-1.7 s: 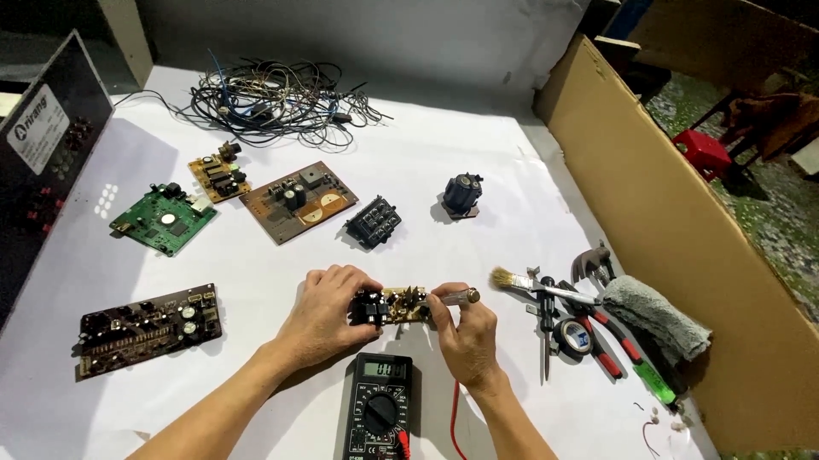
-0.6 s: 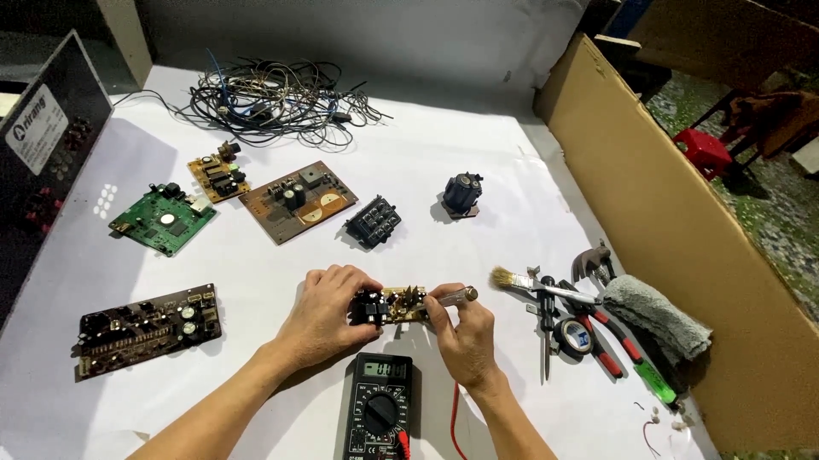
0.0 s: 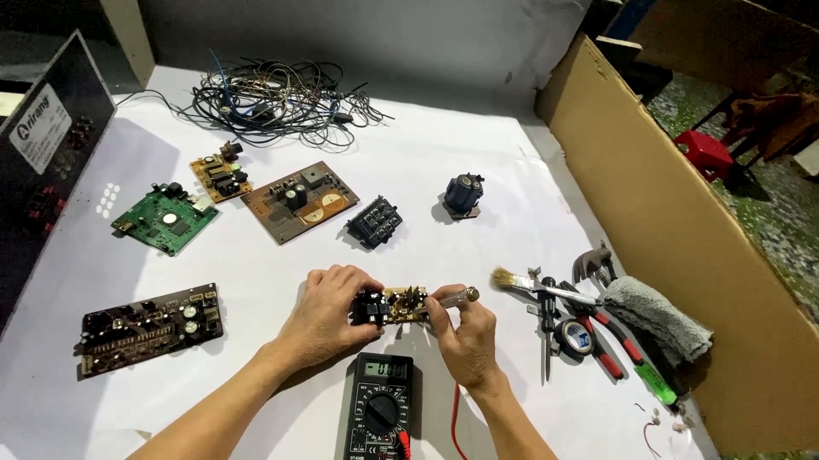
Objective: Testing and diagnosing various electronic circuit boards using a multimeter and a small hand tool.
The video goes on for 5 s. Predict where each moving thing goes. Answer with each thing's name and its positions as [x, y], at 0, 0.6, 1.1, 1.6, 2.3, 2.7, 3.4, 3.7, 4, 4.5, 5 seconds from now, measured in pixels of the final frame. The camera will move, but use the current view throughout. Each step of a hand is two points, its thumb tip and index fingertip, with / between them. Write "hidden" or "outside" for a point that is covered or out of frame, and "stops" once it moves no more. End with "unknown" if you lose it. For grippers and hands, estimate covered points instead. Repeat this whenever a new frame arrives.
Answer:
clear-handled tester screwdriver: [450, 300] [452, 302] [434, 310] [438, 307] [439, 307] [435, 310] stops
right hand: [432, 300]/[434, 303] [431, 302]/[432, 304] [418, 311]/[420, 306] [421, 309]/[423, 305] [421, 308]/[422, 305] [416, 312]/[419, 307] stops

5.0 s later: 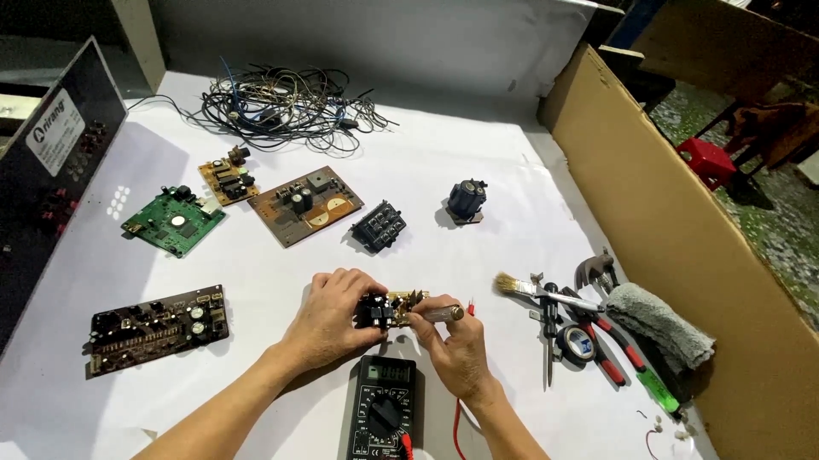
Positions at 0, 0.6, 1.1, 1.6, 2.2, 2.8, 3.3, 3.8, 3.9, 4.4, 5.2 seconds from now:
clear-handled tester screwdriver: [435, 314] [440, 313] [433, 316] [425, 326] [432, 314] [429, 314] [424, 318] [421, 322] [422, 319] [425, 318] [429, 315]

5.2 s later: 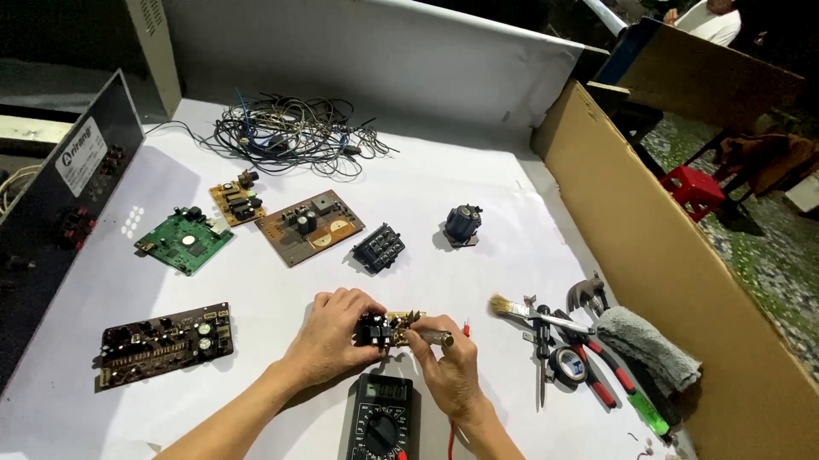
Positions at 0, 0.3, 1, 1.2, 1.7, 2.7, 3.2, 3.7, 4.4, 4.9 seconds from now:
clear-handled tester screwdriver: [426, 335] [428, 335] [432, 333] [433, 332] [440, 338] [434, 336] [438, 334] [441, 333] stops
right hand: [411, 334]/[414, 328] [413, 333]/[414, 328] [416, 332]/[416, 325] [417, 331]/[417, 325] [418, 336]/[418, 334] [415, 335]/[416, 331] [418, 332]/[417, 330] [425, 330]/[422, 329] stops

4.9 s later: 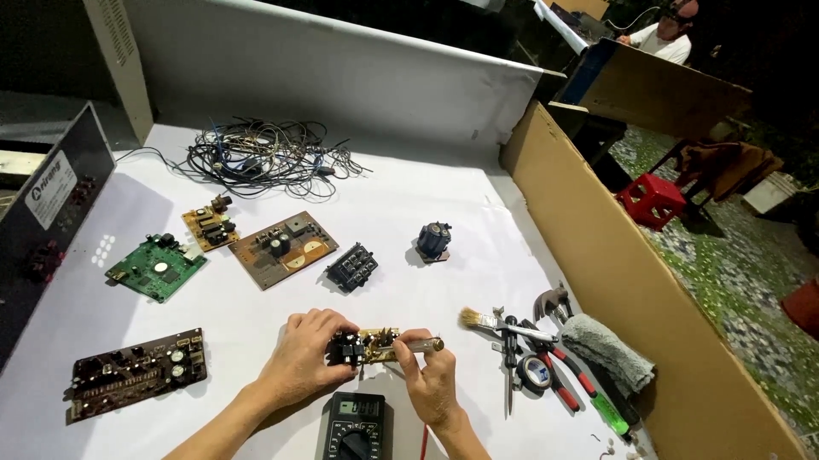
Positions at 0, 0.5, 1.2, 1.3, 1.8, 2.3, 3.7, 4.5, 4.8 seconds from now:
clear-handled tester screwdriver: [416, 345] [415, 345] [416, 345] [416, 345] [423, 342] [432, 339] [406, 353] stops
right hand: [400, 344]/[398, 344] [401, 343]/[400, 346] [402, 342]/[400, 346] [402, 343]/[399, 347] [407, 340]/[405, 343] [417, 334]/[414, 341] [395, 348]/[404, 347] stops

